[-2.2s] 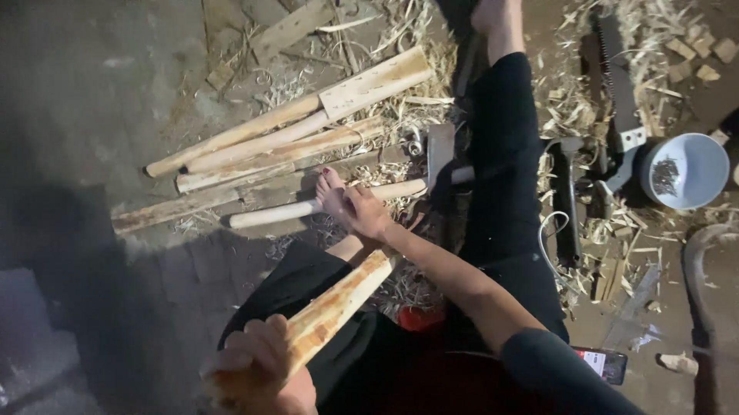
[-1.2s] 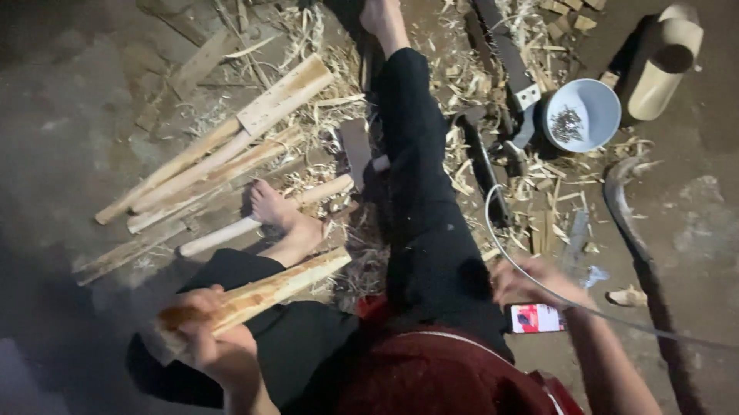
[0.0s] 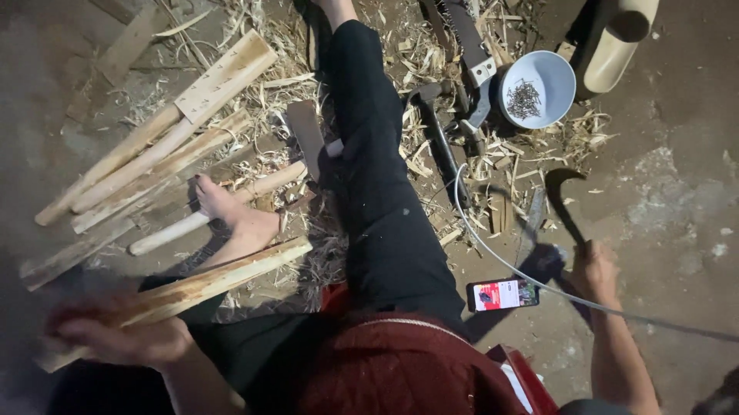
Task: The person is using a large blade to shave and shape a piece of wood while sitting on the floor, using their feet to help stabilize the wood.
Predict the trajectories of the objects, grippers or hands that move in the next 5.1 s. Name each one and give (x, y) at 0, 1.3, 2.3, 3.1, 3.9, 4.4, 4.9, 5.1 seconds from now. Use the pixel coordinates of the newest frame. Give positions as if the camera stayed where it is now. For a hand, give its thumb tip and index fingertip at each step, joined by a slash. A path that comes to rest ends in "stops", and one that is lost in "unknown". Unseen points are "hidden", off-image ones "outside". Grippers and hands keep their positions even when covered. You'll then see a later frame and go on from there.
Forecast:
pale wooden slat with orange-brown patches: (191, 292) (98, 292) (94, 286) (107, 277) (89, 277) (74, 277) (92, 277) (98, 283)
long-handled curved sickle blade: (583, 248) (283, 248) (247, 237) (246, 246) (235, 239) (207, 258) (234, 242) (251, 226)
left hand: (109, 352)/(75, 314) outside outside outside outside outside outside outside/(2, 343)
right hand: (578, 253)/(582, 254) (292, 255)/(303, 243) (276, 252)/(281, 249) (264, 254)/(272, 249) (259, 244)/(259, 237) (245, 256)/(240, 244) (260, 240)/(259, 233) (278, 235)/(278, 229)

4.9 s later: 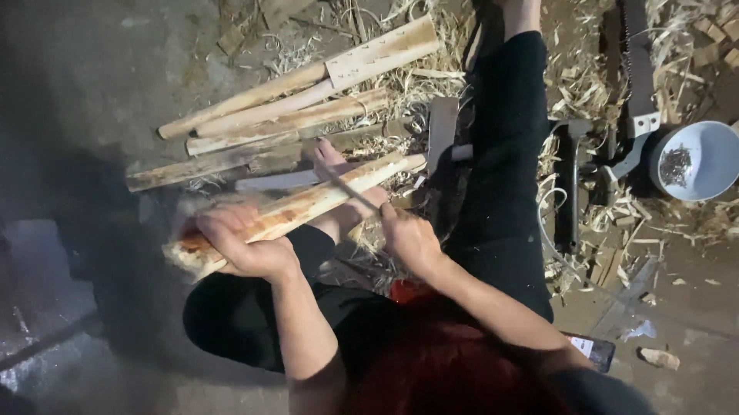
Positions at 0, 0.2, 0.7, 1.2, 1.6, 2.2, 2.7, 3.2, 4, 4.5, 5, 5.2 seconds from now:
pale wooden slat with orange-brown patches: (303, 206) (302, 213) (299, 207) (295, 209) (299, 212) (297, 208) (291, 199) (290, 194) (287, 198) (290, 199) stops
long-handled curved sickle blade: (381, 213) (396, 204) (380, 213) (382, 207) (381, 219) (394, 203) (380, 217) (387, 201) (385, 203) (371, 217) (390, 200) (369, 219)
left hand: (203, 218)/(221, 233) (206, 220)/(227, 235) (208, 223)/(231, 234) (190, 227)/(218, 237) (191, 219)/(221, 235) (184, 211)/(217, 230) (177, 191)/(202, 217) (185, 192)/(205, 212) (179, 198)/(202, 217) (175, 191)/(199, 214) (187, 183)/(205, 205) (190, 188)/(210, 211)
right hand: (392, 218)/(390, 211) (404, 220)/(404, 214) (392, 222)/(393, 218) (385, 223)/(385, 214) (385, 232)/(383, 225) (398, 216)/(401, 209) (387, 225)/(390, 225) (398, 218)/(396, 206) (386, 209)/(386, 200) (384, 225)/(379, 213) (391, 213)/(394, 207) (380, 223)/(378, 217)

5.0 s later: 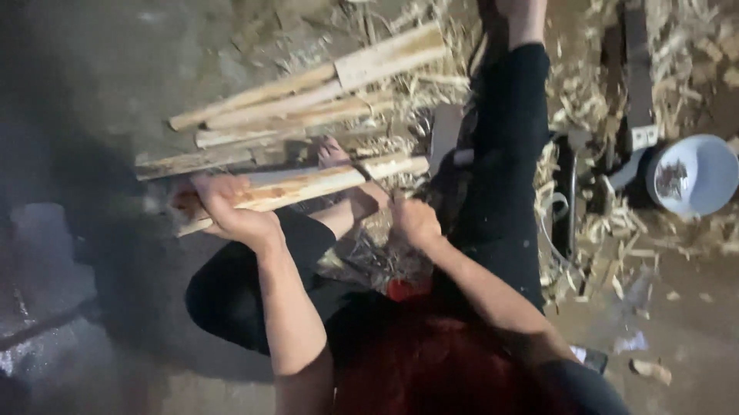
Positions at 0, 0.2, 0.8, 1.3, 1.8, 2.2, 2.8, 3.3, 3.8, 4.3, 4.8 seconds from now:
pale wooden slat with orange-brown patches: (303, 188) (298, 190) (306, 191) (296, 190) (308, 193) (310, 190) (297, 184) (281, 187) (292, 193) (287, 231) (385, 256)
long-handled curved sickle blade: (391, 197) (371, 215) (415, 186) (411, 190) (416, 192) (392, 224) (394, 197) (385, 225) (393, 208) (450, 181) (466, 264)
left hand: (194, 174)/(211, 196) (197, 178)/(216, 201) (200, 177)/(223, 206) (200, 184)/(225, 216) (225, 200)/(232, 216) (206, 195)/(230, 215) (180, 186)/(207, 208) (182, 192)/(200, 211) (179, 199)/(205, 213) (127, 277)/(166, 276) (197, 256)/(222, 260)
right hand: (393, 211)/(395, 205) (382, 220)/(380, 214) (417, 201)/(418, 200) (403, 192)/(409, 188) (414, 186)/(410, 205) (389, 232)/(392, 228) (398, 218)/(400, 218) (388, 230)/(391, 231) (390, 217)/(398, 216) (442, 178)/(440, 194) (507, 275)/(494, 229)

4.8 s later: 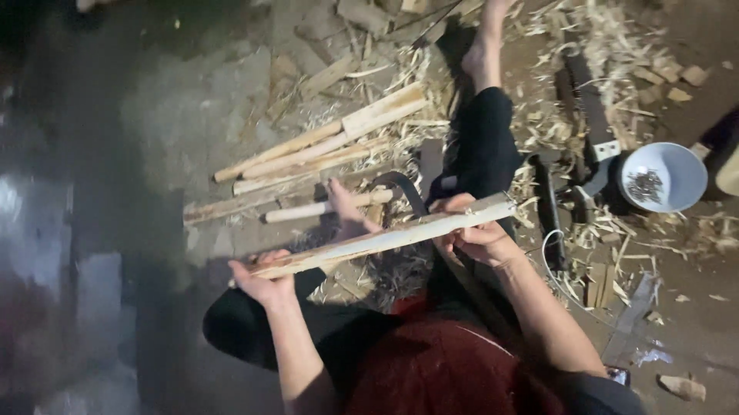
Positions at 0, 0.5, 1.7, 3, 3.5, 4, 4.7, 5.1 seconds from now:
pale wooden slat with orange-brown patches: (375, 242) (428, 235) (346, 210) (361, 210) (365, 226) (371, 225) (381, 235) (377, 236)
long-handled curved sickle blade: (433, 233) (461, 219) (438, 218) (378, 232) (380, 243) (387, 234) (393, 242) (387, 244)
left hand: (233, 258)/(251, 263) (365, 216)/(352, 215) (296, 212)/(307, 198) (389, 238)/(375, 204) (396, 246)/(374, 211) (389, 238)/(372, 199) (388, 242)/(371, 206) (384, 244)/(371, 211)
right hand: (463, 235)/(450, 205) (452, 246)/(445, 236) (433, 219)/(439, 214) (392, 243)/(374, 206) (391, 254)/(374, 217) (391, 238)/(372, 210) (401, 250)/(380, 222) (395, 254)/(378, 229)

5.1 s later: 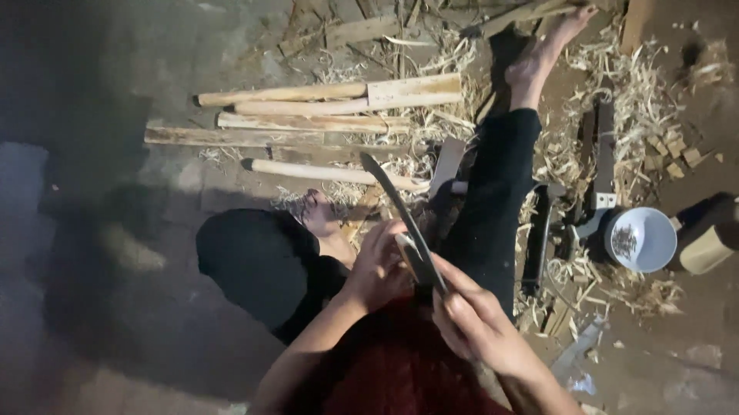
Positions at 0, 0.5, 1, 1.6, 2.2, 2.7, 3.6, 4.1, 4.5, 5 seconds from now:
pale wooden slat with orange-brown patches: (412, 258) (414, 267) (412, 263) (407, 258) (396, 248) (383, 248) (377, 242) (372, 235) (381, 231) (383, 226)
long-handled curved sickle blade: (438, 282) (440, 294) (433, 285) (438, 284) (427, 270) (412, 275) (409, 276) (413, 261) (400, 269) (404, 268)
left hand: (416, 268)/(415, 230) (407, 272)/(410, 231) (416, 270)/(406, 231) (406, 264)/(403, 218) (398, 259)/(395, 222) (385, 254)/(380, 219) (389, 244)/(379, 216) (380, 251)/(370, 212) (380, 252)/(375, 221) (397, 241)/(378, 225)
right hand: (451, 303)/(424, 258) (452, 314)/(427, 267) (448, 306)/(421, 264) (447, 298)/(416, 254) (436, 283)/(410, 246) (410, 287)/(397, 240) (407, 288)/(395, 237) (405, 268)/(399, 237) (416, 272)/(384, 243) (419, 277)/(386, 244)

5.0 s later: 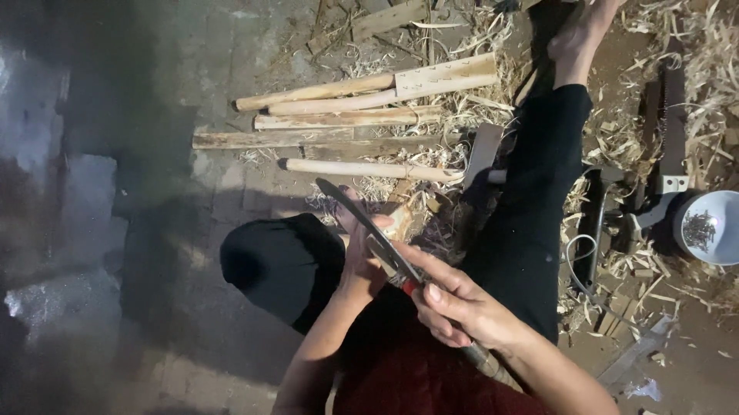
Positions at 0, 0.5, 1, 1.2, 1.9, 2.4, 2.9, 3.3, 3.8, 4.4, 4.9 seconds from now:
pale wooden slat with orange-brown patches: (397, 228) (387, 235) (383, 224) (381, 223) (376, 234) (373, 229) (366, 227) (368, 225) (373, 229) stops
long-handled curved sickle blade: (413, 278) (406, 258) (402, 253) (391, 272) (391, 290) (374, 278) (386, 273) (383, 278) (377, 270) (375, 268) (391, 267)
left hand: (412, 244)/(391, 227) (401, 242)/(390, 213) (362, 256)/(351, 226) (348, 252)/(330, 234) (335, 255)/(326, 254) (335, 247)/(330, 243) (322, 248)/(319, 244) (325, 247)/(321, 241) (331, 249)/(324, 243) (326, 246)/(322, 243) (332, 243)/(326, 238)
right hand: (428, 289)/(396, 250) (418, 267)/(392, 241) (406, 254)/(385, 228) (408, 273)/(378, 250) (408, 292)/(378, 268) (392, 280)/(366, 262) (401, 281)/(374, 259) (392, 280)/(368, 261) (387, 276)/(367, 260) (387, 279)/(370, 261) (408, 269)/(383, 255)

